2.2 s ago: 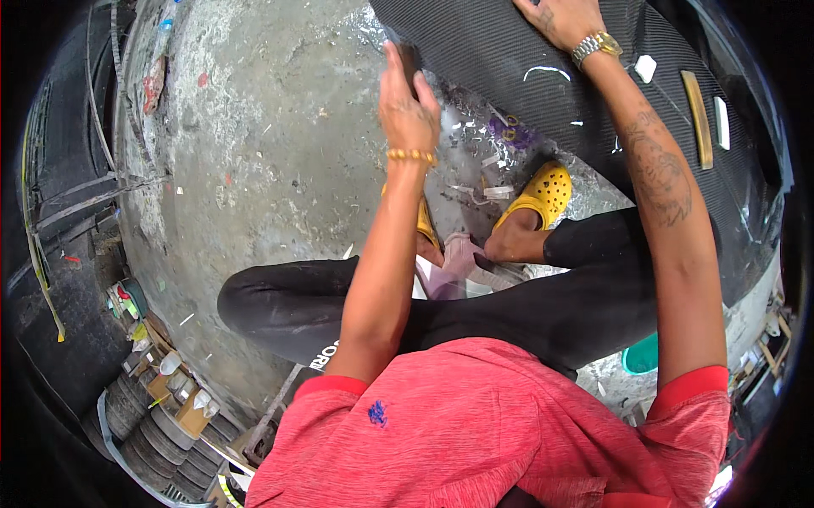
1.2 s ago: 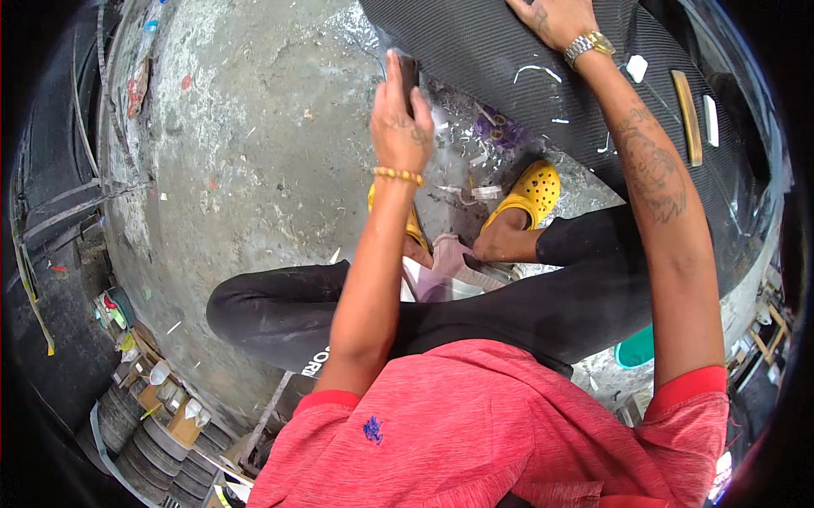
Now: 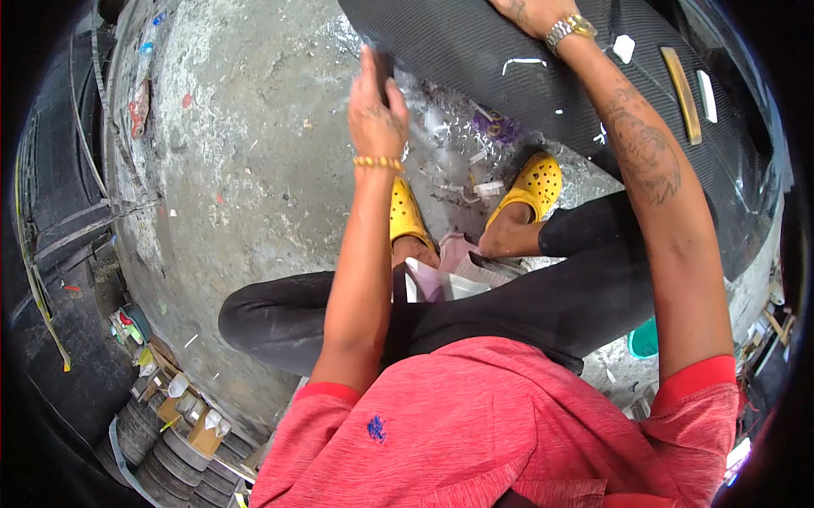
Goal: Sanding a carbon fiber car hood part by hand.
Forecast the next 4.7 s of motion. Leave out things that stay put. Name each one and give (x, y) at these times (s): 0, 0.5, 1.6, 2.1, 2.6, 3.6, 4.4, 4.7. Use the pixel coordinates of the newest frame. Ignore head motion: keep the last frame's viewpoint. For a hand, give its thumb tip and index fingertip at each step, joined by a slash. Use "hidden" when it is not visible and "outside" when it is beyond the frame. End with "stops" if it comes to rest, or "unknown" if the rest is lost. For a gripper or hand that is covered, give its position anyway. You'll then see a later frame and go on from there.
wooden sanding block wrapped in black sandpaper: (383, 72) (396, 84) (394, 83) (390, 93) (381, 74) (412, 84) (373, 50) (354, 35)
left hand: (388, 81)/(365, 46) (399, 94)/(372, 58) (401, 85)/(372, 51) (396, 99)/(372, 73) (390, 87)/(365, 58) (420, 100)/(393, 70) (394, 66)/(366, 45) (364, 42)/(335, 25)

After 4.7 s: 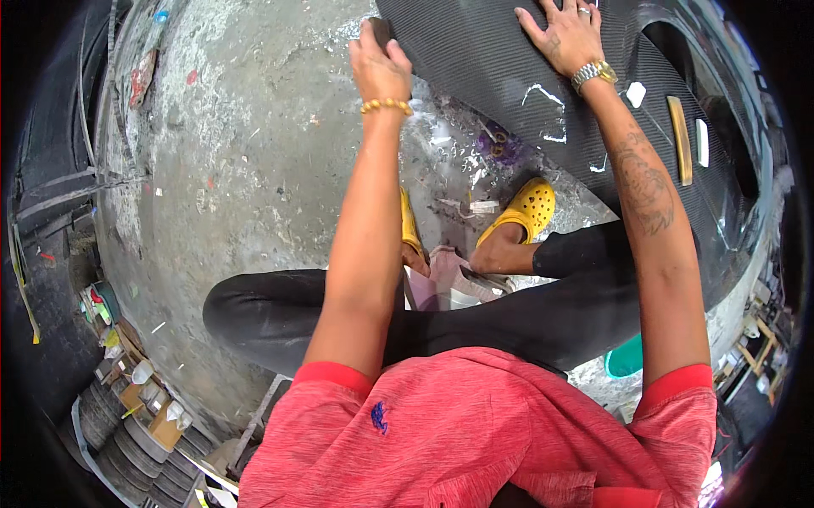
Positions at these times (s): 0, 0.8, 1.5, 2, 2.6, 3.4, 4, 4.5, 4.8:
wooden sanding block wrapped in black sandpaper: (382, 34) (417, 36) (408, 129) (412, 125) (437, 74) (438, 86) (436, 93) (448, 101) (454, 98)
left hand: (390, 43)/(365, 21) (432, 46)/(404, 20) (406, 116)/(383, 103) (413, 111)/(388, 96) (449, 87)/(424, 52) (443, 98)/(425, 60) (440, 106)/(422, 67) (454, 109)/(432, 70) (465, 108)/(436, 71)
right hand: (521, 12)/outside (542, 17)/outside (456, 95)/(443, 39) (486, 126)/(470, 72) (508, 120)/(479, 77) (507, 114)/(476, 68) (504, 120)/(472, 72) stops

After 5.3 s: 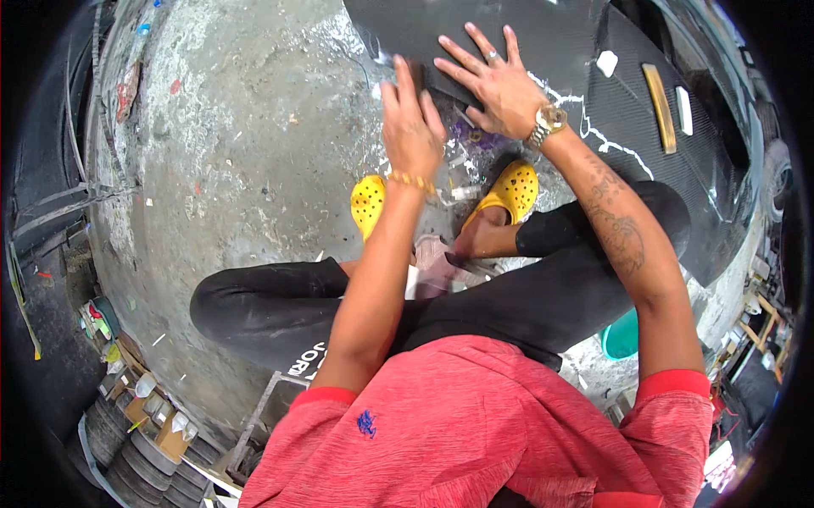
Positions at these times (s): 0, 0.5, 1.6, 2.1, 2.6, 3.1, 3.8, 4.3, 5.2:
wooden sanding block wrapped in black sandpaper: (416, 80) (357, 34) (340, 148) (295, 147) (379, 115) (487, 42) (402, 67) (374, 43) (357, 135)
left hand: (430, 93)/(399, 63) (372, 44)/(337, 24) (341, 134)/(317, 123) (304, 122)/(284, 108) (377, 115)/(352, 87) (475, 19)/(461, 5) (400, 69)/(371, 39) (382, 56)/(353, 31) (350, 124)/(327, 111)
right hand: (476, 104)/(437, 59) (464, 104)/(430, 54) (454, 152)/(441, 113) (623, 275)/(611, 280) (636, 286)/(632, 275) outside/(522, 13) (479, 14)/outside (480, 7)/outside (413, 98)/(396, 50)

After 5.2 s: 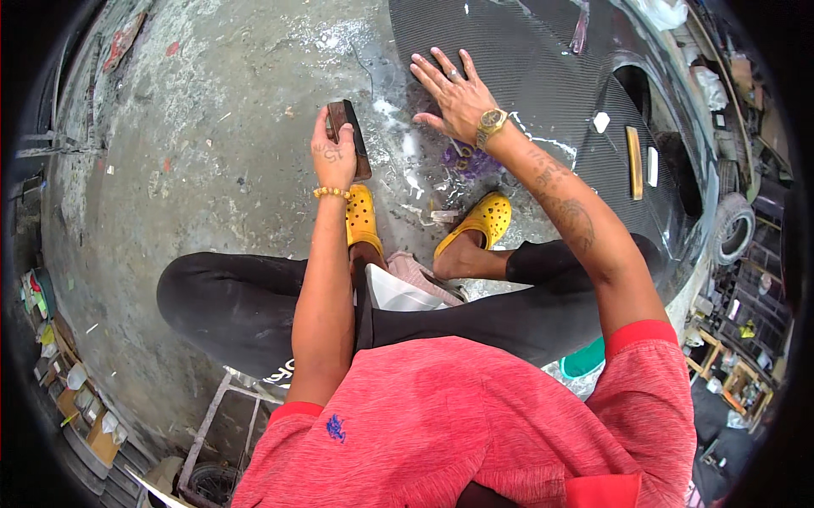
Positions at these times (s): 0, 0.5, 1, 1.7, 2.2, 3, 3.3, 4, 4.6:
wooden sanding block wrapped in black sandpaper: (350, 137) (369, 133) (409, 65) (388, 50) (409, 90) (401, 64) (398, 64) (383, 133) (406, 194)
left hand: (347, 125)/(326, 106) (364, 122)/(345, 101) (405, 77)/(396, 43) (387, 60)/(383, 26) (407, 98)/(407, 60) (406, 79)/(409, 43) (397, 74)/(396, 40) (374, 110)/(375, 86) (380, 167)/(396, 138)
right hand: (416, 113)/(414, 64) (422, 102)/(419, 54) (485, 36)/(495, 7) (478, 23)/outside (479, 30)/(490, 2) (482, 30)/(493, 2) (477, 26)/outside (484, 41)/outside (425, 154)/(419, 134)

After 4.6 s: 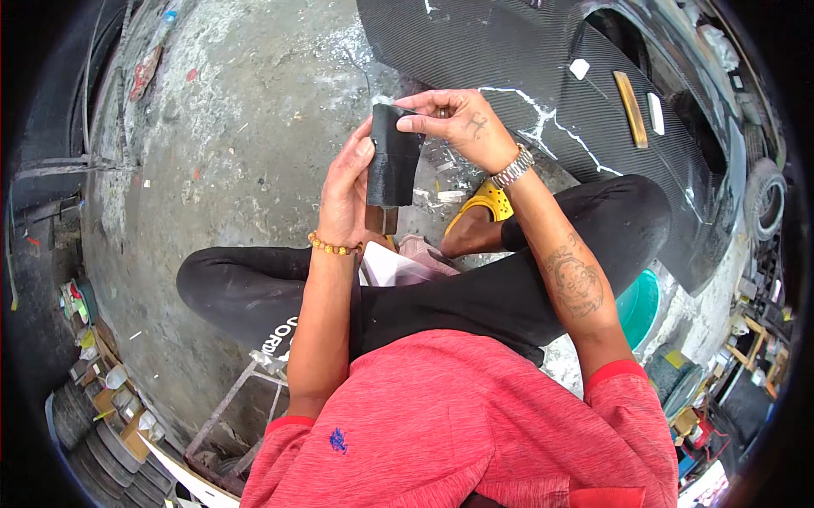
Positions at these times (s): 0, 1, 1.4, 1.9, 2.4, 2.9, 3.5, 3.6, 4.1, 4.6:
wooden sanding block wrapped in black sandpaper: (392, 165) (408, 163) (360, 146) (358, 144) (396, 88) (402, 63) (452, 97) (406, 73) (443, 90) (425, 153)
left hand: (360, 140)/(380, 118) (412, 155)/(388, 120) (351, 132)/(331, 118) (349, 128)/(329, 113) (402, 89)/(375, 61) (410, 70)/(383, 37) (450, 103)/(430, 65) (418, 81)/(389, 48) (448, 108)/(432, 67) (432, 157)/(409, 125)
right hand: (401, 124)/(398, 110) (423, 133)/(429, 122) unknown

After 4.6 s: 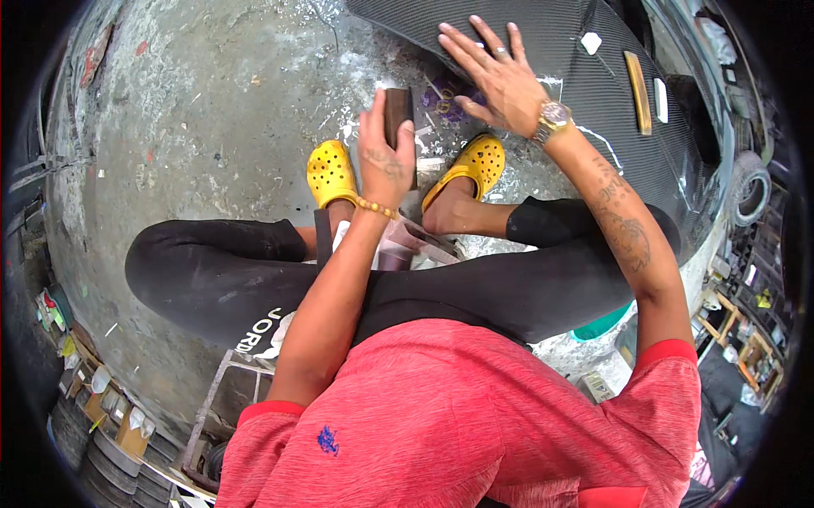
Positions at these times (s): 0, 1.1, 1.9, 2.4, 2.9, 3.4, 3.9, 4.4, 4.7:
wooden sanding block wrapped in black sandpaper: (399, 121) (452, 56) (493, 88) (405, 49) (338, 22) (402, 78) (364, 67) (362, 27) (369, 39)
left hand: (407, 125)/(381, 90) (441, 78)/(447, 32) (468, 111)/(495, 75) (400, 67)/(395, 22) (339, 38)/outside (395, 100)/(386, 37) (368, 81)/(345, 39) (362, 47)/(349, 6) (359, 47)/(347, 7)
right hand: (462, 93)/(442, 34) (528, 122)/(522, 64) (518, 115)/(527, 54) (463, 24)/outside (452, 20)/outside unknown

